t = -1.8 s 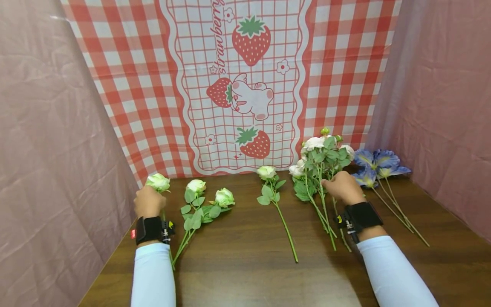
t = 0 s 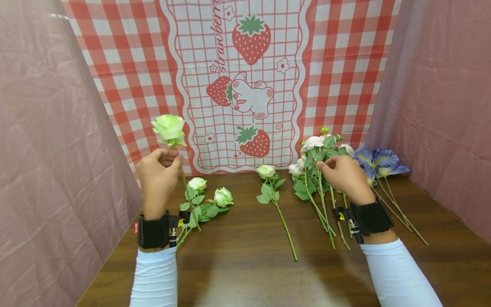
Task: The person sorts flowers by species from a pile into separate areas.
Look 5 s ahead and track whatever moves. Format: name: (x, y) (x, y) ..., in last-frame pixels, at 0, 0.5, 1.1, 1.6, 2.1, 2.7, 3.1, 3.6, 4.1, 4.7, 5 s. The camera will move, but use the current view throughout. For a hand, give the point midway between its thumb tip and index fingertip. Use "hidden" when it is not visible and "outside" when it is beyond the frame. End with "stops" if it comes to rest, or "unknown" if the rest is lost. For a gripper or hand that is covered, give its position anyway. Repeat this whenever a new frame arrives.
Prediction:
green-white rose with bare stem: (182, 171) (205, 169) (242, 179) (255, 179) (259, 178) (261, 179) (260, 176) (262, 176) (251, 172) stops
left hand: (184, 155) (210, 155) (248, 166) (262, 170) (263, 177) (269, 185) (268, 185) (269, 182) (257, 168) (253, 163) (239, 175)
right hand: (322, 166) (312, 165) (291, 176) (266, 194) (264, 195) (264, 196) (264, 194) (265, 194) (258, 205) (260, 206) (263, 205)

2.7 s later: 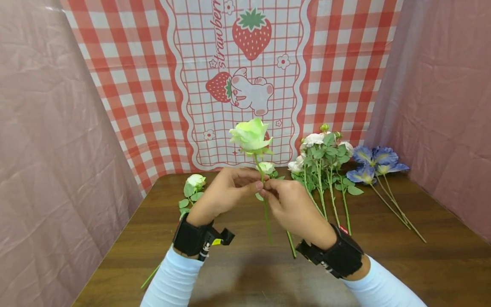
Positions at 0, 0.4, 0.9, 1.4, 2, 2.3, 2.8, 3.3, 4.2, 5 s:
green-white rose with bare stem: (261, 177) (261, 174) (262, 174) (252, 170) (250, 168) (253, 169) (259, 178) (262, 192) (264, 205) (264, 207)
green-white rose with leaves: (152, 276) (152, 276) (152, 276) (152, 276) (152, 276) (152, 276) (152, 276) (152, 276) (152, 276) (199, 200)
left hand: (269, 183) (269, 183) (269, 180) (257, 165) (253, 161) (239, 173) (206, 187) (203, 203) (203, 211) (199, 200)
right hand: (265, 194) (264, 192) (265, 191) (258, 203) (260, 203) (263, 203) (269, 204) (276, 212) (278, 223) (273, 222)

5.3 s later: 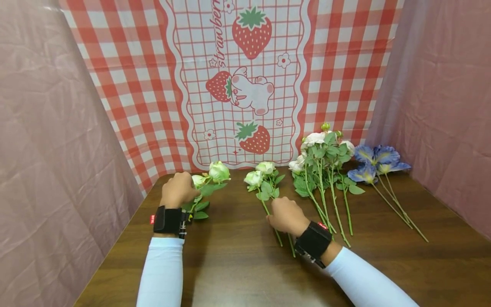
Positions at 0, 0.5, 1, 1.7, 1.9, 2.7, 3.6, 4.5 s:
green-white rose with leaves: (198, 193) (201, 166) (207, 158) (239, 170) (241, 169) (244, 171) (245, 168) (250, 161)
left hand: (198, 192) (202, 170) (211, 152) (240, 156) (234, 151) (261, 195) (260, 190) (262, 188)
right hand: (275, 218) (277, 211) (273, 207) (255, 206) (257, 204) (258, 202) (259, 200) (260, 198)

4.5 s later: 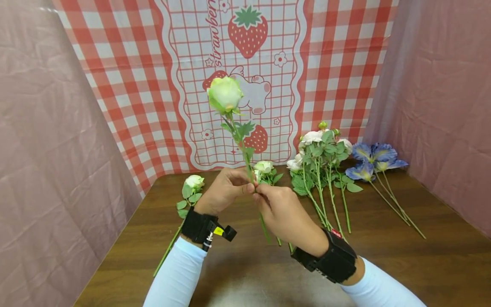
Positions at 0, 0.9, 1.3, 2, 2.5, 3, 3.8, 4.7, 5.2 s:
green-white rose with leaves: (246, 160) (264, 159) (267, 160) (267, 165) (266, 177) (267, 184) (269, 195) (256, 204) (256, 206)
left hand: (259, 187) (238, 172) (206, 173) (196, 199) (189, 209) (188, 211) (190, 211) (194, 213) (193, 214)
right hand: (257, 197) (267, 185) (271, 183) (274, 185) (279, 195) (281, 200) (280, 209) (279, 217) (280, 212)

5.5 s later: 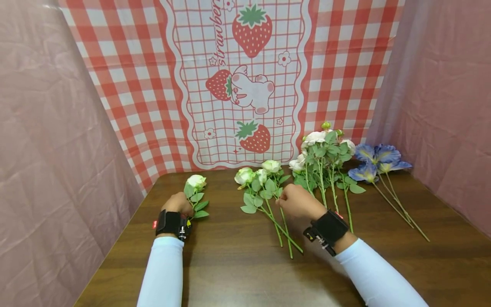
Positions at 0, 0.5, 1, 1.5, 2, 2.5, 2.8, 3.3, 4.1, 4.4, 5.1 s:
green-white rose with leaves: (193, 204) (192, 202) (190, 190) (188, 175) (196, 164) (229, 161) (254, 166) (253, 166) (266, 156) (264, 158) (259, 158)
left hand: (195, 213) (194, 209) (192, 199) (189, 184) (199, 173) (233, 167) (257, 174) (261, 173) (269, 178) (271, 178) (265, 173)
right hand: (286, 205) (293, 192) (289, 188) (288, 185) (285, 186) (278, 193) (268, 198) (257, 197) (268, 194) (266, 197) (265, 198)

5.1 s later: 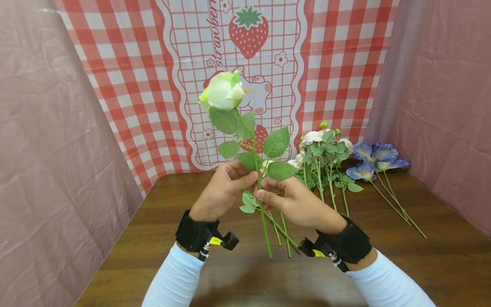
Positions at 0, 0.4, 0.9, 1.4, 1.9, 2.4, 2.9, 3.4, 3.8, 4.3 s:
green-white rose with leaves: (255, 158) (257, 158) (256, 157) (255, 157) (257, 154) (256, 153) (253, 159) (264, 171) (267, 183) (268, 193)
left hand: (262, 172) (261, 161) (259, 160) (260, 161) (261, 165) (264, 168) (266, 170) (261, 172) stops
right hand: (262, 197) (263, 196) (262, 192) (261, 188) (262, 181) (262, 183) (267, 182) (273, 185) (275, 193) (277, 200)

